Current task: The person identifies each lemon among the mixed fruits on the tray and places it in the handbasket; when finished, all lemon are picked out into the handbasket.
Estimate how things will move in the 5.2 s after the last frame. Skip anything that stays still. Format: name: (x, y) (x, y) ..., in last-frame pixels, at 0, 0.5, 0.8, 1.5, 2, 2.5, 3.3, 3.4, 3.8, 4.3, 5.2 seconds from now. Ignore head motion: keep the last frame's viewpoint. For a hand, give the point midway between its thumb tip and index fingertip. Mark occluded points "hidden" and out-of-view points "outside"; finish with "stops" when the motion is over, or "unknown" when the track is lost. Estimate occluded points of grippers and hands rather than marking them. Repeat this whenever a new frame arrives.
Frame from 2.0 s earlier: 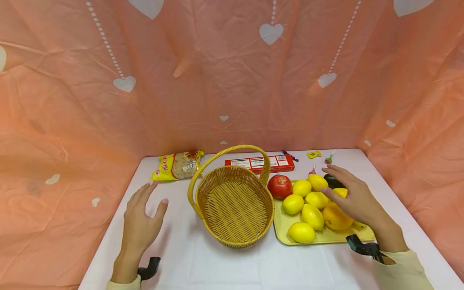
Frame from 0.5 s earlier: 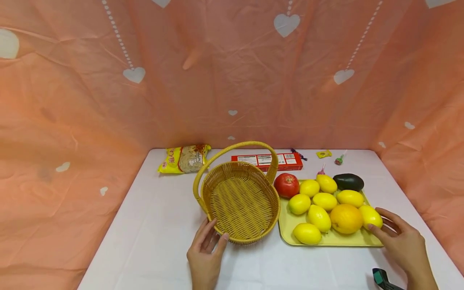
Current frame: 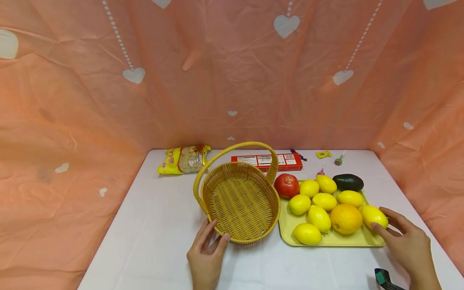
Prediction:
yellow lemon: (374, 217) (349, 195) (312, 193) (256, 219) (241, 227) (245, 217) stops
yellow lemon: (350, 198) (350, 198) (350, 198) (350, 198) (350, 198) (350, 198) (350, 198) (350, 198) (350, 198) (347, 199) (301, 193)
right hand: (374, 213) (349, 195) (314, 192) (253, 217) (238, 223) (266, 203) (352, 199) (356, 195) (354, 193) (350, 198) (306, 191)

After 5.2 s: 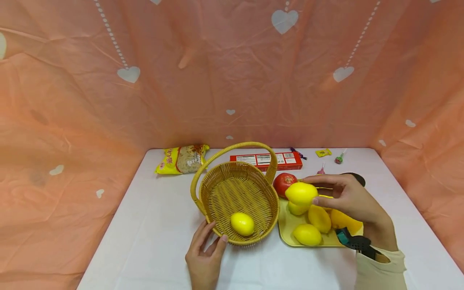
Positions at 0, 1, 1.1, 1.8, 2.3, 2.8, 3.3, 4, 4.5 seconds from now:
yellow lemon: (301, 193) (246, 227) (245, 227) (238, 207) stops
yellow lemon: (324, 201) (324, 201) (324, 201) (324, 201) (324, 201) (322, 200) (324, 201) (325, 188) (287, 201)
right hand: (305, 191) (242, 225) (244, 223) (309, 188) (329, 193) (323, 198) (324, 198) (327, 186) (287, 199)

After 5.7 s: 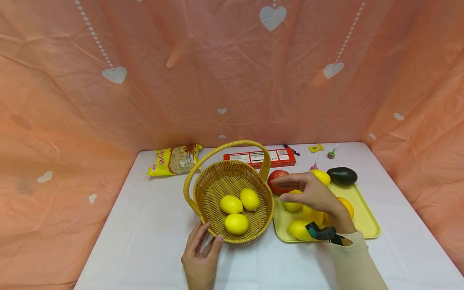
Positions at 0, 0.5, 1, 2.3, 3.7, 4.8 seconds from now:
yellow lemon: (320, 177) (320, 177) (319, 179) (288, 190) (250, 218) (250, 218)
right hand: (274, 191) (319, 171) (315, 177) (290, 188) (302, 184) (308, 181)

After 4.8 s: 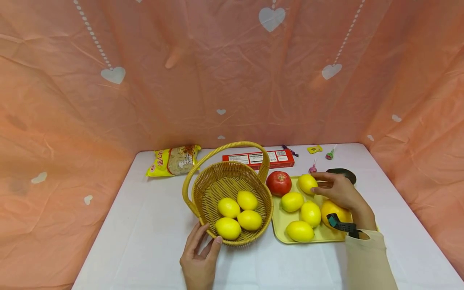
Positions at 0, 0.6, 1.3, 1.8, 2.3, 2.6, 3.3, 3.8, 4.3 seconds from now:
yellow lemon: (308, 184) (310, 185) (284, 197) (249, 225) (233, 231) stops
right hand: (307, 182) (307, 181) (284, 194) (246, 223) (231, 222) (261, 198) (292, 195) (290, 201) (294, 192)

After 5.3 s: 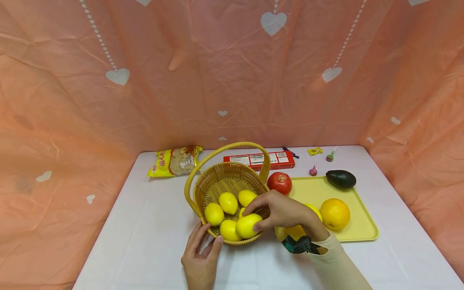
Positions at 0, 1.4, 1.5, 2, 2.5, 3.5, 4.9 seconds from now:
yellow lemon: (249, 226) (219, 221) stops
yellow lemon: (314, 212) (314, 212) (314, 212) (313, 215) (309, 212) (276, 209) (240, 224)
orange: (335, 213) (335, 213) (335, 213) (338, 201) (333, 197) (319, 201) (319, 201)
right hand: (245, 223) (319, 223) (323, 225) (317, 215) (309, 212) (277, 206) (237, 225)

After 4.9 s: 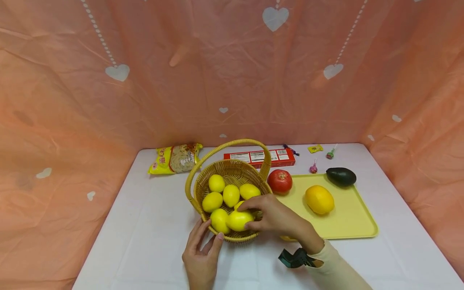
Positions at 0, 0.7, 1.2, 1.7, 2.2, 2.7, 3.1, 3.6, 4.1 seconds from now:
yellow lemon: (300, 229) (300, 229) (300, 229) (299, 229) (299, 223) (283, 211) (265, 210) (255, 214) (253, 219)
right hand: (237, 222) (276, 207) (311, 214) (303, 225) (302, 221) (285, 209) (264, 207) (253, 213) (253, 212)

